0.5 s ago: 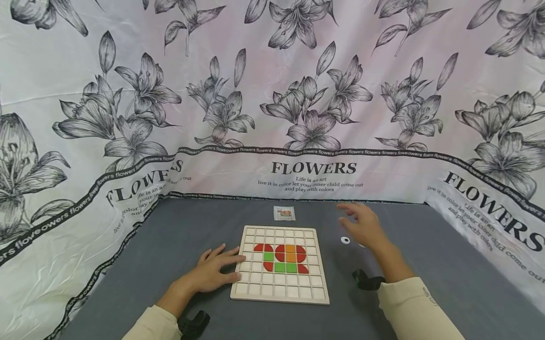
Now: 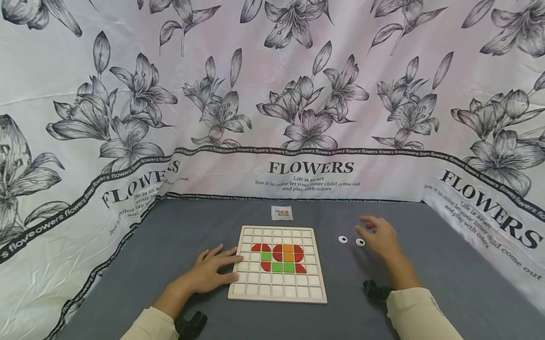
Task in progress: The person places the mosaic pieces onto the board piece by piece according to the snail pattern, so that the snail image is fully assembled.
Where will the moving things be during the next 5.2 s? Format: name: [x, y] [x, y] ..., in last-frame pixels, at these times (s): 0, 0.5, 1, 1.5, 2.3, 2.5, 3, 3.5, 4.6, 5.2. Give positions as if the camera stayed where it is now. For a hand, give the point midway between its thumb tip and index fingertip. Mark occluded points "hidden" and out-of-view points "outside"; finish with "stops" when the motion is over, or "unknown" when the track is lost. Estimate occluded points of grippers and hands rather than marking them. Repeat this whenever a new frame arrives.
round white eye piece with black pupil: [360, 242] [359, 242] [359, 244] [356, 237] [329, 215] [315, 214] [284, 214] [269, 222] [267, 237] [266, 239]
right hand: [362, 222] [360, 240] [361, 243] [358, 235] [330, 214] [316, 213] [287, 213] [271, 221] [268, 236] [284, 214]

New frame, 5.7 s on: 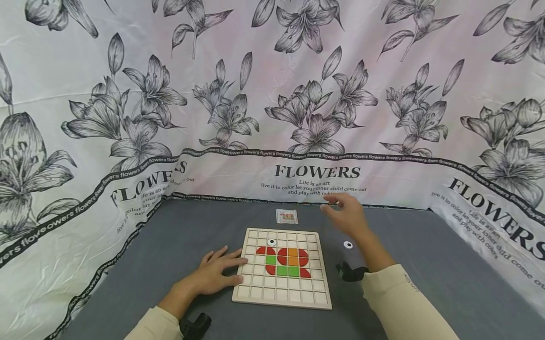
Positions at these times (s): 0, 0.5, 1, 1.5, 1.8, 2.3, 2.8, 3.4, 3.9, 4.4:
round white eye piece with black pupil: [348, 245] [348, 245] [348, 245] [347, 245] [345, 246] [341, 237] [312, 220] [273, 220] [261, 233] hidden
right hand: [326, 202] [346, 212] [350, 231] [349, 243] [347, 242] [344, 235] [313, 218] [275, 218] [264, 232] unknown

